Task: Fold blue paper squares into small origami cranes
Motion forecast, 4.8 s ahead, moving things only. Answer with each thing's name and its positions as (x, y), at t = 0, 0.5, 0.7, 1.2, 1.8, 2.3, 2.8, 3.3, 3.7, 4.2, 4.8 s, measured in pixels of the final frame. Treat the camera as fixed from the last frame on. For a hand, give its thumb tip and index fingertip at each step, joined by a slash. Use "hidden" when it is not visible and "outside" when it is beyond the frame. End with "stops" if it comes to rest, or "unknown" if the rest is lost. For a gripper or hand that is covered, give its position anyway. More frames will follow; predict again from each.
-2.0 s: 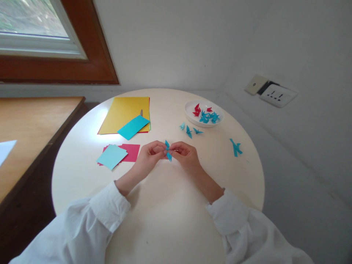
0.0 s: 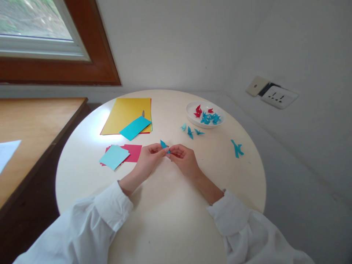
left hand: (171, 149)/(168, 152) (169, 148)/(165, 155) (170, 148)/(166, 156) (167, 147)/(162, 141) (168, 150)/(171, 143) (167, 152)/(172, 145) (168, 152)/(172, 149) (168, 151)/(173, 151) (167, 149)/(170, 149) (167, 147)/(167, 145) (168, 148)/(167, 146)

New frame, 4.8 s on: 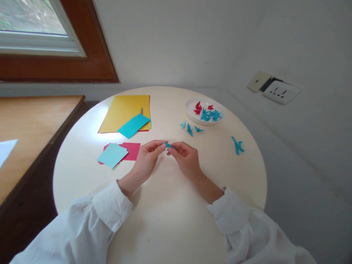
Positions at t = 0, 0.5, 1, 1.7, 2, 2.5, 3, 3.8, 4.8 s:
left hand: (167, 146)/(167, 144) (168, 146)/(166, 145) (167, 146)/(167, 144) (169, 148)/(171, 148) (170, 149)/(171, 148) (169, 148)/(172, 147) (169, 149)/(169, 150) (172, 151)/(173, 151) (169, 150)/(167, 148)

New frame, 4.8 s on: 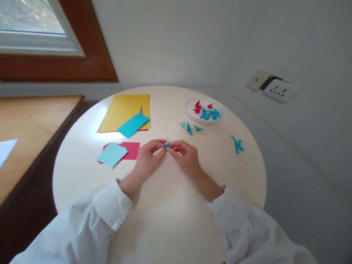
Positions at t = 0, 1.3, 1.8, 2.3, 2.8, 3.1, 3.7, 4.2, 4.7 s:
blue folded paper crane: (166, 146) (168, 146) (168, 146) (168, 148) (168, 150) (167, 150) (167, 152) (166, 153) (166, 150)
right hand: (168, 149)/(168, 148) (172, 148)/(170, 143) (171, 148)/(170, 139) (170, 149)/(169, 142) (171, 150)/(169, 150) (170, 150)/(169, 151) (170, 151)/(169, 154) stops

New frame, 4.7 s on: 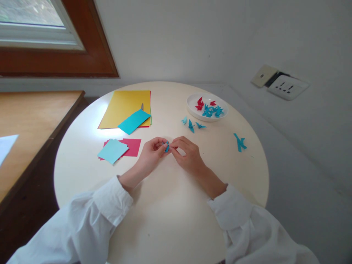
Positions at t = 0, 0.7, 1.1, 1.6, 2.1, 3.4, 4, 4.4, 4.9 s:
left hand: (172, 145)/(168, 145) (170, 143)/(166, 142) (170, 143)/(165, 142) (171, 143)/(164, 142) (170, 143)/(164, 142) (169, 141)/(169, 138) (168, 144)/(171, 135) (173, 149)/(173, 132) (171, 151)/(170, 132)
right hand: (173, 146)/(171, 152) (172, 146)/(171, 151) (171, 145)/(170, 148) (171, 145)/(169, 148) (171, 146)/(168, 148) (166, 149)/(168, 149) (166, 147)/(167, 149) (171, 140)/(171, 148) (169, 145)/(170, 143)

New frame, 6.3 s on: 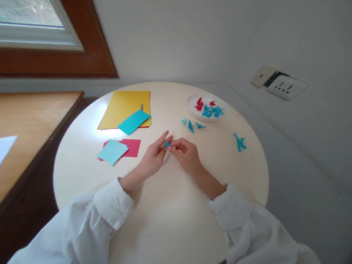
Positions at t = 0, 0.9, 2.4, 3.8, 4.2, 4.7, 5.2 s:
left hand: (172, 149)/(169, 130) (162, 135)/(162, 138) (170, 143)/(163, 144) (175, 148)/(174, 144) (173, 147)/(173, 145) (169, 148)/(170, 148) (173, 147)/(170, 150)
right hand: (168, 147)/(169, 148) (169, 147)/(172, 149) (171, 145)/(172, 145) (175, 147)/(171, 149) (174, 145)/(173, 147) (170, 146)/(172, 147) (169, 147)/(172, 149)

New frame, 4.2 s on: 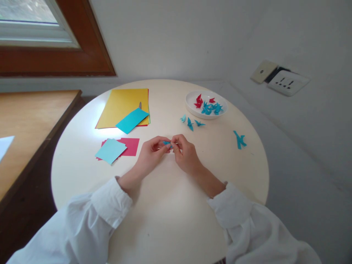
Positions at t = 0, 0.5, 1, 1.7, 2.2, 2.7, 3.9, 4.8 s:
blue folded paper crane: (167, 144) (168, 146) (169, 148) (169, 148) (169, 148) (167, 147) (166, 153) (165, 151)
left hand: (172, 145)/(172, 143) (168, 146)/(169, 147) (172, 145)/(169, 148) (170, 143)/(167, 147) (170, 143)/(167, 148) (167, 142)/(164, 149) (164, 150)/(164, 154) (161, 148)/(163, 151)
right hand: (173, 143)/(172, 145) (169, 144)/(171, 145) (167, 145)/(171, 147) (168, 143)/(170, 146) (168, 144)/(170, 146) (167, 147)/(168, 146) (165, 150)/(167, 153) (166, 149)/(167, 152)

